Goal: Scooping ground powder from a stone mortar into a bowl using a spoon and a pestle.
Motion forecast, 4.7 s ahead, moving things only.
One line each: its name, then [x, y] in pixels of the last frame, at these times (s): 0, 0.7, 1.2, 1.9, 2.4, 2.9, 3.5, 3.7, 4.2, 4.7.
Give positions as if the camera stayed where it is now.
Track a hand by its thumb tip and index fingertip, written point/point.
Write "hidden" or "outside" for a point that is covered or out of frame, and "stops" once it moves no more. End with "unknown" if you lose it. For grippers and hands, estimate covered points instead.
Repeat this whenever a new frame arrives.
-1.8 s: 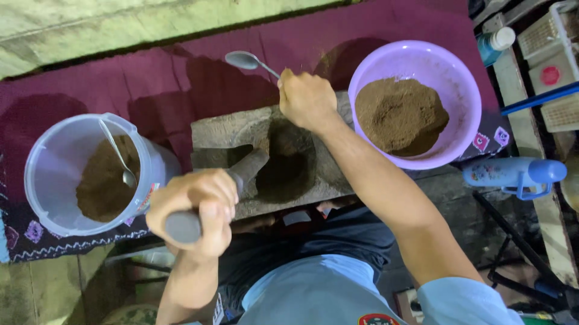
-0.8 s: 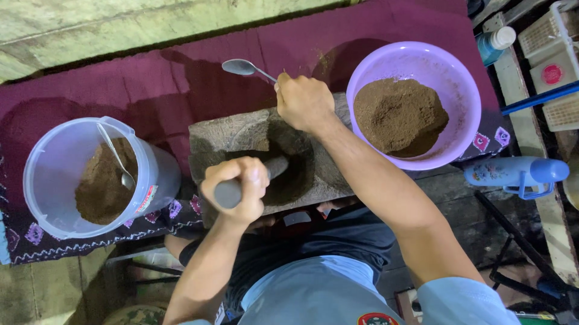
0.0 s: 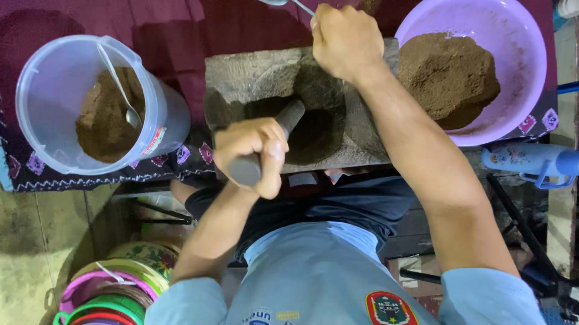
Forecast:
dark grey pestle: [278, 131] [283, 129] [270, 133] [270, 146] [272, 149] [276, 139] [286, 138] [275, 148] [297, 145] [276, 155]
left hand: [278, 136]/[261, 164] [292, 135]/[269, 163] [266, 152]/[242, 180] [278, 155]/[246, 184] [271, 139]/[252, 171] [282, 129]/[258, 158] [304, 130]/[270, 155] [277, 140]/[256, 166] [324, 149]/[292, 168] [271, 168]/[265, 189]

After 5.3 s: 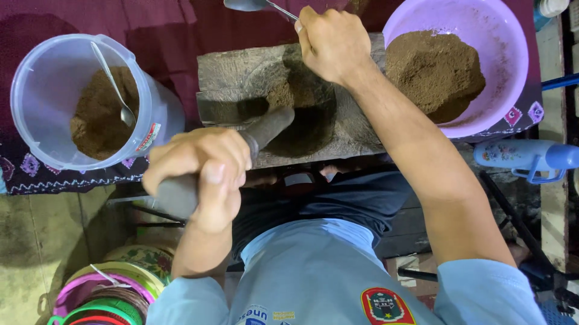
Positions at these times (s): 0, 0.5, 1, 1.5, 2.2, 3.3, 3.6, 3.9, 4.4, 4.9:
dark grey pestle: [249, 143] [272, 140] [281, 124] [272, 119] [271, 106] [247, 120] [274, 123] [265, 127] [269, 130] [274, 121]
left hand: [227, 156]/[223, 182] [273, 140]/[259, 163] [291, 131]/[273, 156] [277, 135]/[265, 159] [284, 94]/[261, 125] [241, 125]/[219, 159] [291, 111]/[264, 139] [269, 128]/[237, 159] [273, 130]/[247, 157] [275, 116]/[259, 143]

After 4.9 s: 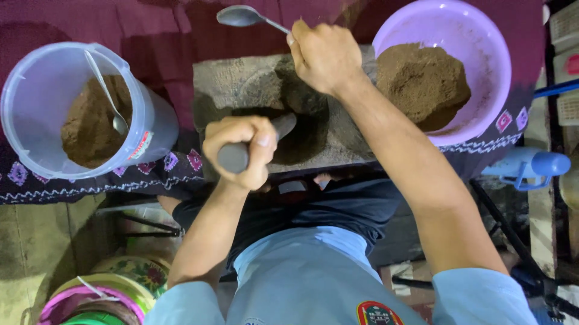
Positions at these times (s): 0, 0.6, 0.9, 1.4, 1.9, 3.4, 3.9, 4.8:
dark grey pestle: [269, 135] [268, 140] [258, 143] [265, 148] [276, 143] [256, 140] [262, 142] [272, 131]
left hand: [270, 130]/[254, 156] [266, 140]/[255, 166] [252, 153]/[236, 181] [267, 150]/[245, 176] [288, 138]/[262, 161] [269, 147]/[243, 175] [268, 130]/[243, 159] [286, 125]/[255, 153]

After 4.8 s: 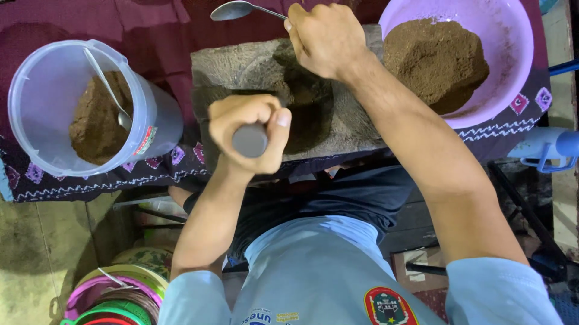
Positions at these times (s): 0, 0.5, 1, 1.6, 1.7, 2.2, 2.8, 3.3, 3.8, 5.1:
dark grey pestle: [270, 119] [251, 120] [259, 122] [261, 126] [252, 127] [273, 129] [272, 123] [273, 123] [260, 112] [279, 121]
left hand: [284, 112]/[254, 142] [247, 141]/[233, 169] [255, 129]/[239, 160] [252, 123]/[243, 152] [246, 130]/[233, 160] [284, 136]/[266, 155] [280, 130]/[261, 149] [284, 130]/[265, 149] [261, 107]/[245, 132] [294, 122]/[275, 140]
right hand: [288, 22]/[302, 22] [291, 24]/[302, 26] [290, 25]/[301, 26] [290, 25]/[302, 24] [290, 25]/[302, 25] [290, 24]/[303, 23] [289, 23]/[303, 24] [289, 23]/[303, 24] [289, 27]/[300, 25] [290, 24]/[304, 35]

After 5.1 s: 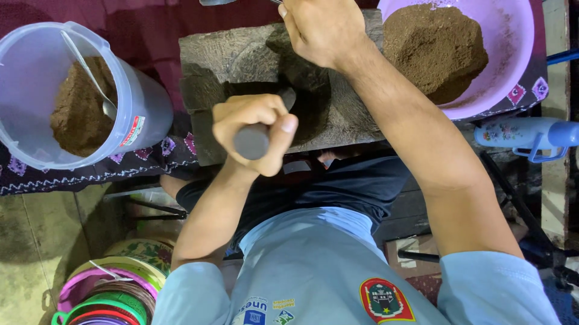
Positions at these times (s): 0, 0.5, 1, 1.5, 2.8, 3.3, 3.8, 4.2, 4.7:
dark grey pestle: [274, 114] [271, 120] [259, 131] [238, 130] [232, 137] [245, 129] [256, 120] [259, 95] [252, 100]
left hand: [290, 115]/[270, 134] [276, 129]/[258, 150] [261, 140]/[234, 163] [237, 142]/[225, 168] [247, 139]/[207, 177] [255, 120]/[230, 147] [270, 107]/[245, 133] [274, 77]/[253, 108] [251, 101]/[235, 137]

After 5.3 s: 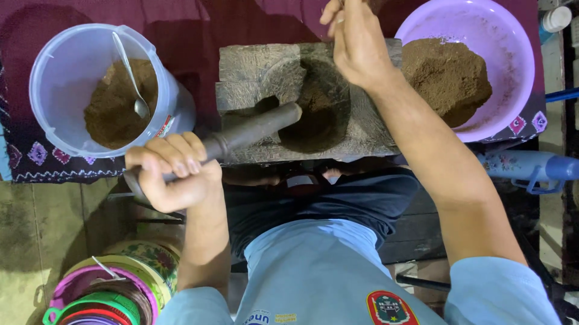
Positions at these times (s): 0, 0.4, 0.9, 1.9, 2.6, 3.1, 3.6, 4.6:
metal spoon: [331, 55] [345, 77] [354, 105] [355, 102] [352, 101] [359, 101] [347, 108] [353, 100]
left hand: [155, 159]/[166, 171] [137, 157]/[159, 171] [139, 160]/[157, 174] stops
right hand: [348, 25]/[330, 8] [360, 77]/[350, 79] [348, 111]/[342, 105] [349, 108]/[340, 98] [350, 105]/[340, 94] [355, 108]/[345, 97] [348, 120]/[338, 102] [355, 110]/[348, 105]

